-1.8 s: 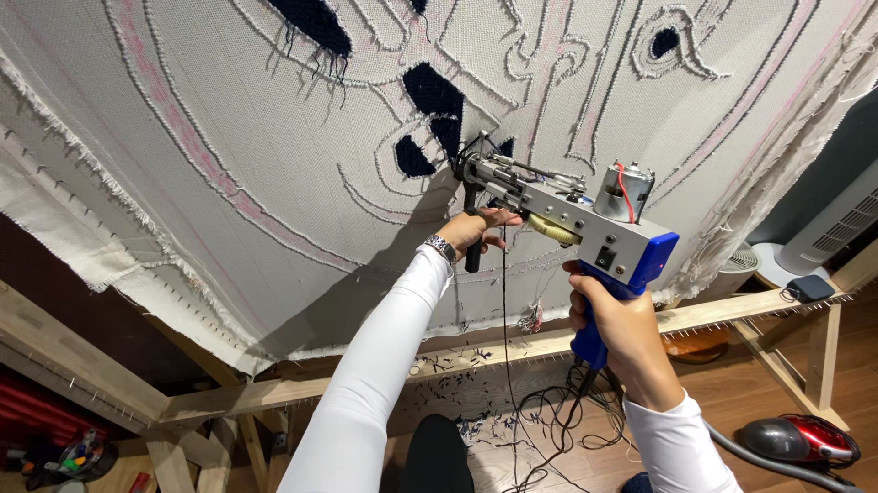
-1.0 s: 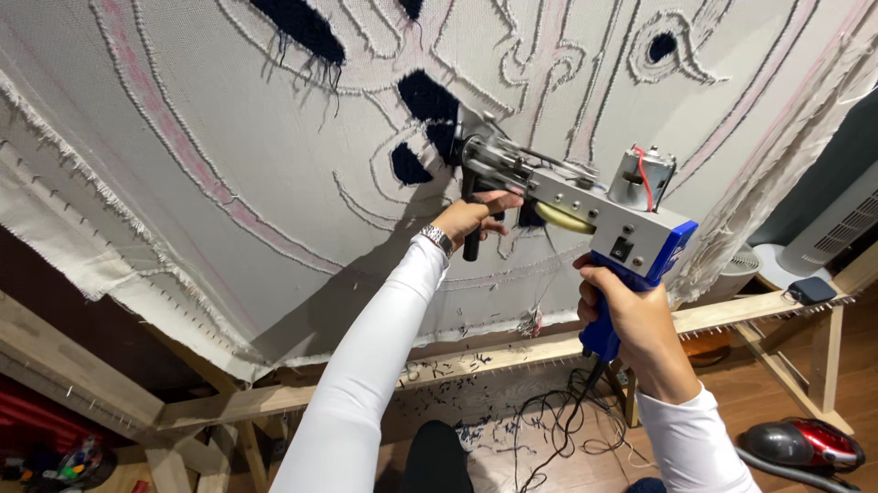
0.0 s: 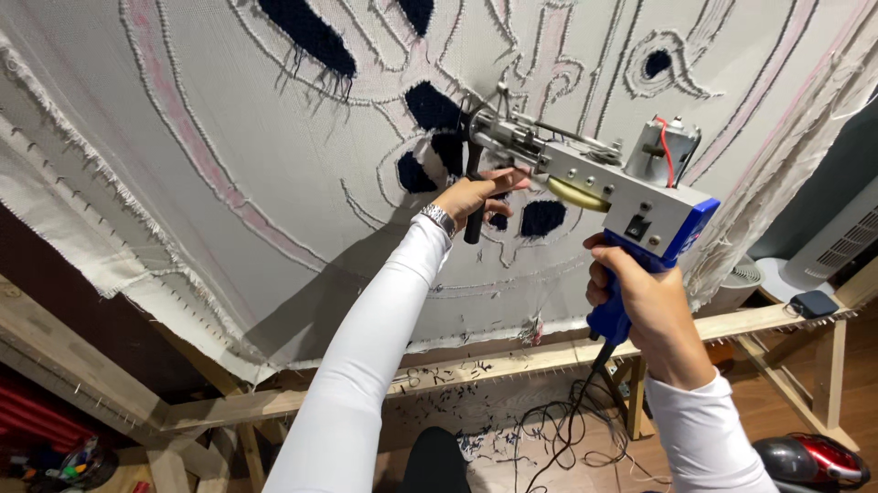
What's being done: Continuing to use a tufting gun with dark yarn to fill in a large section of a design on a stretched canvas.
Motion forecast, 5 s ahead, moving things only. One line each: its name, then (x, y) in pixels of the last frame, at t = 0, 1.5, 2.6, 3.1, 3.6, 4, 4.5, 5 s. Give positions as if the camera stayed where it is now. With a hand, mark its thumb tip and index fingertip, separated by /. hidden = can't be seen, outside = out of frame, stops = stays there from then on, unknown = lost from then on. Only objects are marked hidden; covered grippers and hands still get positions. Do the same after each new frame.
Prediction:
blue and silver tufting gun: (608, 190) (683, 260) (510, 305) (443, 309) (463, 324) (492, 335) (547, 327) (593, 325)
strand of dark yarn: (532, 294) (555, 317) (613, 406) (632, 333) (661, 226) (547, 446) (466, 388) (489, 396)
left hand: (529, 177)/(527, 176) (551, 247)/(568, 239) (438, 304)/(428, 318) (387, 321)/(376, 346) (412, 333)/(398, 361) (433, 335)/(418, 352) (459, 328)/(457, 336) (500, 333)/(506, 332)
right hand: (592, 256)/(588, 249) (682, 334)/(682, 328) (687, 447)/(691, 451) outside (686, 149)/(672, 156) (586, 344)/(564, 332) (575, 382)/(573, 375) (612, 382)/(617, 388)

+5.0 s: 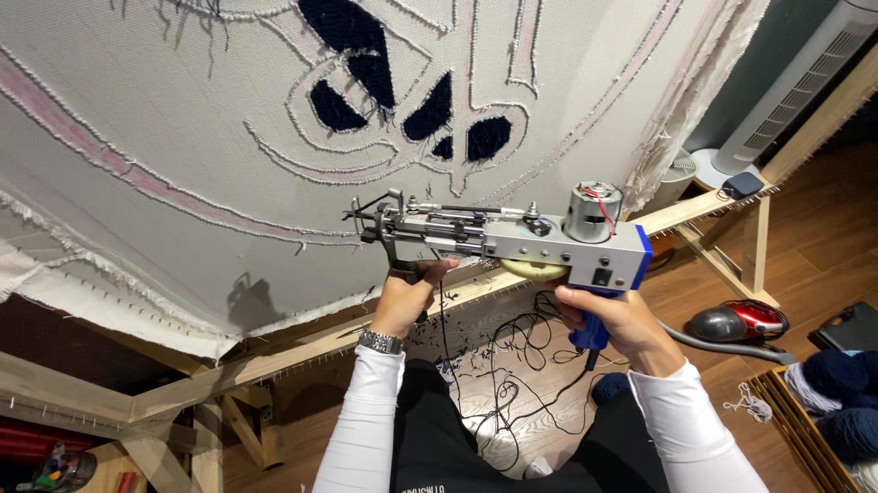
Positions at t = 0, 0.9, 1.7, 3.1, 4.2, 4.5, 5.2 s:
blue and silver tufting gun: (538, 248) (574, 190) (548, 178) (507, 146) (512, 113) (516, 104) (585, 145)
strand of dark yarn: (444, 336) (450, 289) (450, 279) (445, 246) (440, 228) (443, 229) (467, 246)
left hand: (447, 271)/(453, 269) (456, 197)/(440, 190) (447, 182)/(431, 179) (406, 146)/(396, 171) (392, 110)/(380, 141) (392, 101)/(382, 131) (482, 134)/(486, 134)
right hand: (561, 300)/(566, 305) (572, 251)/(574, 254) (544, 237)/(545, 236) (510, 214)/(508, 221) (510, 182)/(507, 186) (510, 175)/(507, 178) (580, 224)/(569, 208)

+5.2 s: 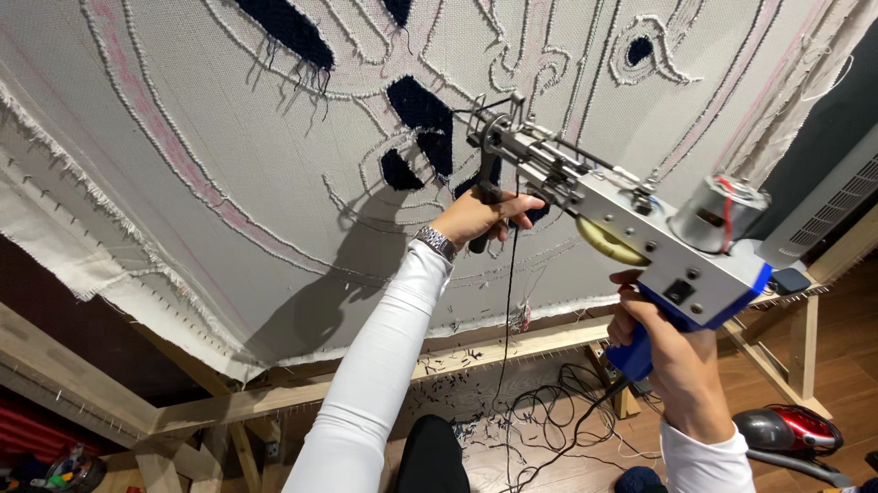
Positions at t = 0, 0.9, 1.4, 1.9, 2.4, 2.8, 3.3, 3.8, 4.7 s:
blue and silver tufting gun: (631, 230) (631, 282) (637, 284) (644, 292) (606, 266) (598, 254) (584, 237) (553, 229) (555, 222)
strand of dark yarn: (509, 308) (501, 342) (506, 345) (493, 346) (480, 336) (478, 331) (475, 326) (468, 314) (473, 295)
left hand: (534, 208)/(537, 208) (539, 284)/(524, 291) (544, 268)/(546, 267) (524, 273)/(529, 266) (508, 247)/(509, 247) (507, 240)/(505, 246) (502, 232)/(496, 233) (496, 216)/(481, 213) (498, 213)/(476, 201)
right hand: (623, 303)/(613, 285) (633, 345)/(636, 348) (637, 347)/(641, 351) (647, 358)/(640, 337) (607, 325)/(615, 327) (597, 313)/(591, 310) (577, 302)/(575, 299) (551, 287)/(548, 286) (552, 281)/(546, 275)

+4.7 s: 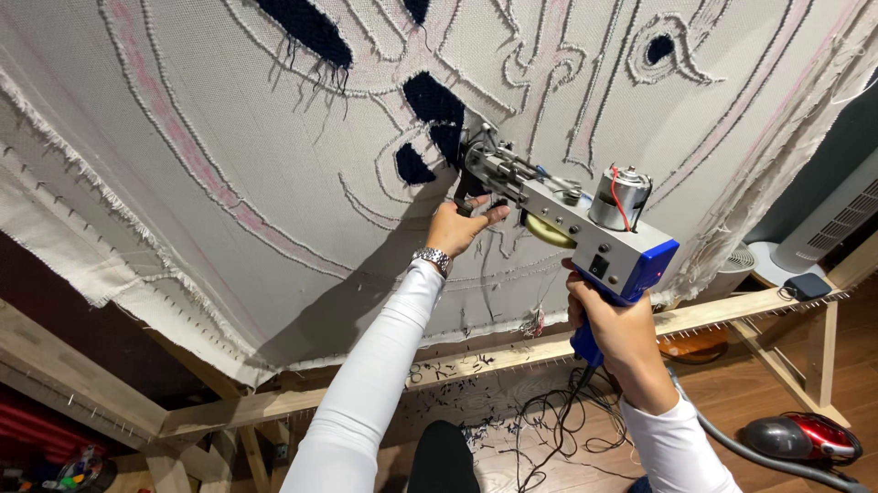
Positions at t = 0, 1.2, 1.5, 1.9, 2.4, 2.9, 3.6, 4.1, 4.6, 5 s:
blue and silver tufting gun: (573, 229) (579, 210) (588, 203) (594, 212) (638, 239) (650, 256) (663, 273) (620, 268) (609, 253) (584, 240)
strand of dark yarn: (487, 301) (494, 292) (516, 291) (540, 286) (530, 302) (544, 314) (547, 328) (521, 339) (522, 332) (512, 325)
left hand: (513, 219)/(490, 205) (510, 205)/(486, 192) (514, 194)/(489, 182) (521, 193)/(508, 177) (546, 208)/(546, 213) (558, 227)/(540, 243) (559, 253)/(547, 258) (537, 252)/(523, 272) (533, 247)/(522, 262) (522, 226)/(515, 223)
right hand: (572, 290)/(566, 284) (576, 279)/(572, 273) (581, 272)/(575, 267) (585, 280)/(578, 265) (636, 310)/(621, 290) (648, 326)/(638, 302) (664, 349)/(659, 330) (623, 336)/(626, 322) (611, 323)/(605, 313) (584, 312)/(576, 294)

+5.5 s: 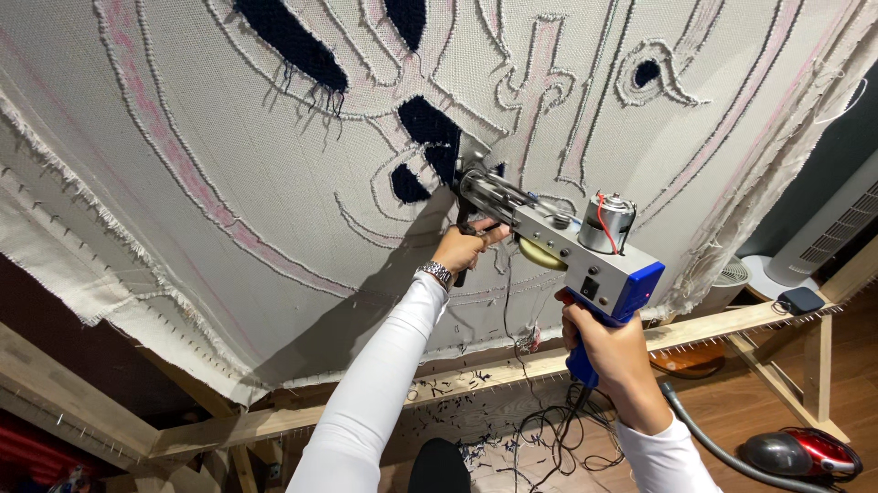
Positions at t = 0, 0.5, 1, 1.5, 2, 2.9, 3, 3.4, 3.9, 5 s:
blue and silver tufting gun: (564, 248) (572, 238) (575, 229) (583, 218) (613, 245) (642, 292) (635, 289) (611, 282) (594, 272) (583, 255)
strand of dark yarn: (506, 318) (530, 301) (556, 301) (550, 300) (540, 326) (535, 358) (534, 358) (529, 352) (522, 348) (517, 322)
left hand: (513, 233)/(497, 224) (514, 225)/(496, 214) (516, 215)/(500, 203) (516, 203)/(499, 191) (533, 223)/(532, 219) (539, 280)/(542, 283) (539, 281)/(539, 281) (538, 272)/(535, 274) (525, 268)/(528, 265) (515, 238)/(499, 227)
right hand: (567, 319)/(561, 309) (570, 309)/(566, 306) (575, 300)/(572, 296) (580, 288)/(575, 283) (613, 318)/(613, 318) (645, 366)/(652, 352) (638, 364)/(651, 355) (618, 355)/(614, 336) (598, 340)/(587, 327) (580, 327)/(571, 313)

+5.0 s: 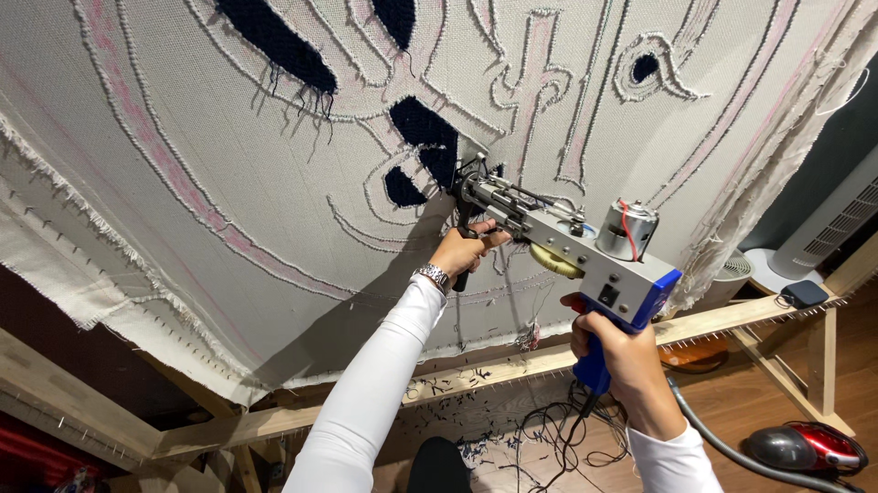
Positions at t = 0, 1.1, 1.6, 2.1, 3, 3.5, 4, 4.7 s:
blue and silver tufting gun: (579, 255) (596, 222) (607, 221) (642, 255) (675, 315) (662, 312) (653, 310) (630, 284)
strand of dark yarn: (514, 322) (511, 301) (566, 296) (567, 298) (569, 353) (545, 367) (536, 372) (543, 350)
left hand: (511, 237)/(496, 226) (515, 210)/(500, 200) (520, 211)/(507, 192) (542, 235)/(550, 231) (569, 303)/(570, 311) (549, 320)/(553, 320) (536, 326)/(533, 327) (539, 270)/(530, 258)
right hand: (576, 328)/(567, 314) (588, 299)/(583, 285) (599, 298)/(592, 289) (645, 332)/(619, 303) (688, 392)/(663, 363) (677, 391)/(677, 382) (670, 389)/(659, 365) (639, 361)/(652, 352)

